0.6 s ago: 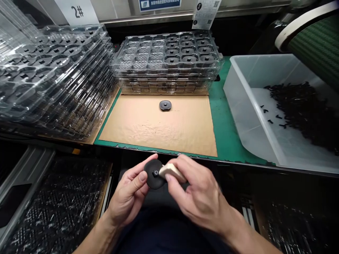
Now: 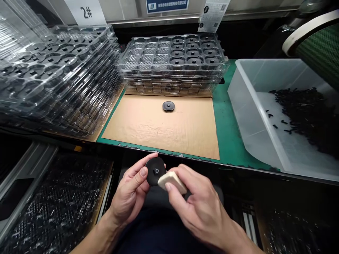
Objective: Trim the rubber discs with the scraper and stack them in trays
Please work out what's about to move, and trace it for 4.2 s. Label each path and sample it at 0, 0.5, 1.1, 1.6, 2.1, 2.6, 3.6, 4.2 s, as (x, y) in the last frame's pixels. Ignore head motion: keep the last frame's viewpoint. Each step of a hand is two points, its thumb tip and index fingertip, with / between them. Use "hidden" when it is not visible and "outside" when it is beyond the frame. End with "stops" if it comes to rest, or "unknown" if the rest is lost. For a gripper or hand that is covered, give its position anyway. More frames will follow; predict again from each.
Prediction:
black rubber disc: (156, 171) (161, 183) (154, 169) (153, 165) (156, 168) (152, 193) (149, 185) (149, 170)
cream-colored scraper block: (172, 182) (173, 171) (169, 175) (167, 171) (171, 165) (154, 188) (153, 179) (163, 170)
left hand: (148, 166)/(156, 155) (153, 171)/(164, 162) (149, 161)/(159, 154) (147, 161)/(153, 150) (150, 165)/(155, 156) (151, 170)/(161, 180) (145, 171)/(153, 170) (149, 181)/(144, 155)
right hand: (173, 178)/(174, 187) (173, 173)/(168, 174) (171, 173)/(163, 174) (166, 169)/(164, 175) (167, 169)/(165, 175) (159, 188)/(152, 185) (157, 181)/(157, 184) (163, 170)/(166, 179)

